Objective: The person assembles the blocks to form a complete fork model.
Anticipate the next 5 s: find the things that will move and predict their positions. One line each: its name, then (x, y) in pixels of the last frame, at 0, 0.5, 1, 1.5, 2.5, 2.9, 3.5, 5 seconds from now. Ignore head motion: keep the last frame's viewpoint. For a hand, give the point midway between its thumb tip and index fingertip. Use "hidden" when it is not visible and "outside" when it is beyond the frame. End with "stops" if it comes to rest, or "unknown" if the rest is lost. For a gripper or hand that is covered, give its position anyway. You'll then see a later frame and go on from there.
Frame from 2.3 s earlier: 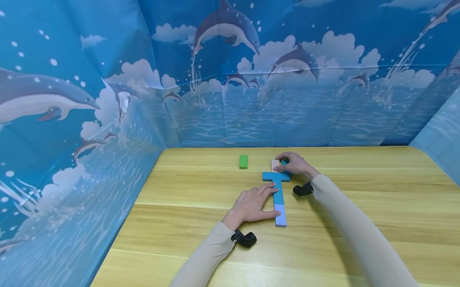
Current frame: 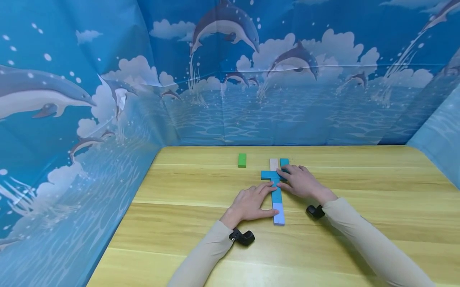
green block: (242, 160) (242, 160) (242, 160) (242, 160) (242, 160) (242, 160) (246, 160) (262, 163)
left hand: (284, 198) (285, 198) (285, 198) (285, 198) (272, 179) (248, 156) (253, 156) (269, 161)

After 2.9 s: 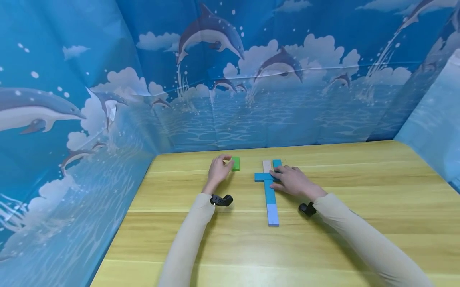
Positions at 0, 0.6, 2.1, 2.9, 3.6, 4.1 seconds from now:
green block: (236, 163) (239, 164) (254, 166) stops
left hand: (241, 159) (246, 159) (261, 163) stops

